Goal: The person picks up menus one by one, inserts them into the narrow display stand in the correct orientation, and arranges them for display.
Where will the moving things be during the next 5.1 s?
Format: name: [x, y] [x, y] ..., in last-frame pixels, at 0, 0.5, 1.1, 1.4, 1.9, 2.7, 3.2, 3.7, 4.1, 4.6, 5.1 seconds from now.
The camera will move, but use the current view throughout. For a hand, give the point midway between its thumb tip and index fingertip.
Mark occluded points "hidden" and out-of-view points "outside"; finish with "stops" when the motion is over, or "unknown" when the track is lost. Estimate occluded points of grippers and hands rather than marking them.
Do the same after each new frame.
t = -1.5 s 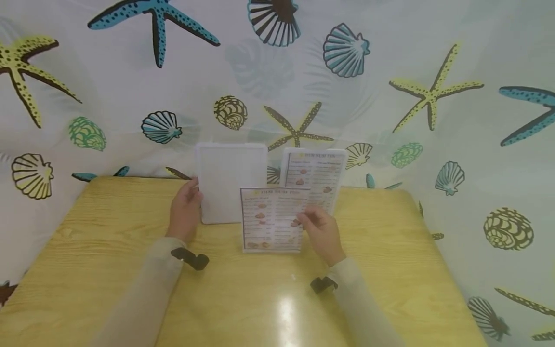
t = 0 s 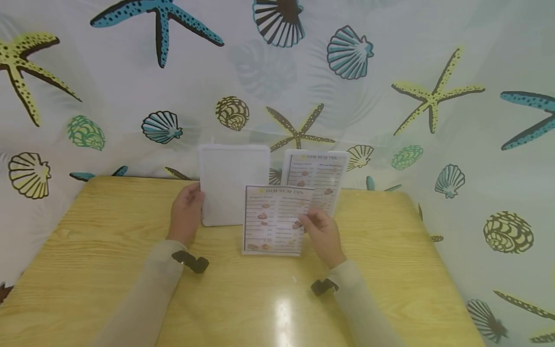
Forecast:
printed dim sum menu sheet: [277, 221] [277, 220] [296, 177] [294, 119] [259, 92] [249, 100] [244, 99] [243, 101] [241, 99] [238, 102] [236, 108]
right hand: [284, 212] [284, 211] [296, 176] [294, 129] [267, 100] [258, 102] [252, 101] [250, 104] [250, 101] [248, 99] [244, 106]

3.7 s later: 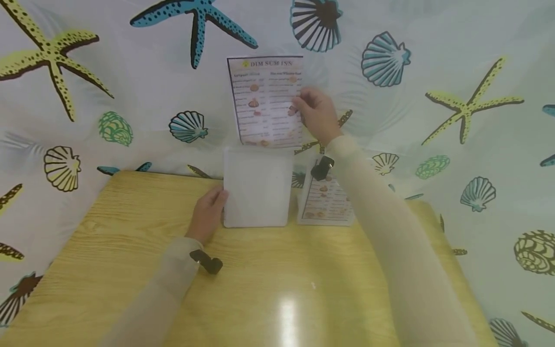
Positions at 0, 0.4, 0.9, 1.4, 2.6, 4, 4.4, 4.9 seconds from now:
printed dim sum menu sheet: [268, 102] [267, 100] [264, 103] [261, 109] [261, 118] [259, 144] [258, 190] [260, 192]
right hand: [277, 106] [277, 103] [275, 101] [271, 108] [271, 121] [273, 130] [278, 129] [279, 133]

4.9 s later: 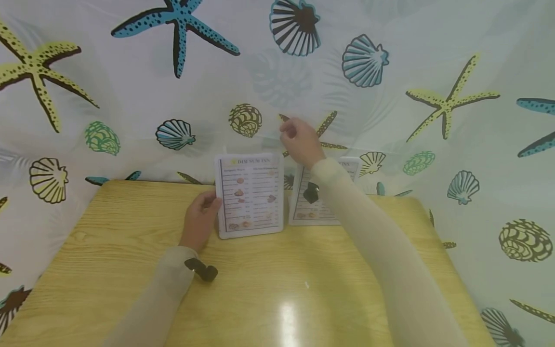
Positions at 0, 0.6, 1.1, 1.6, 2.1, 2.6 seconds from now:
right hand: [267, 136] [242, 154] [253, 161] [256, 188] stops

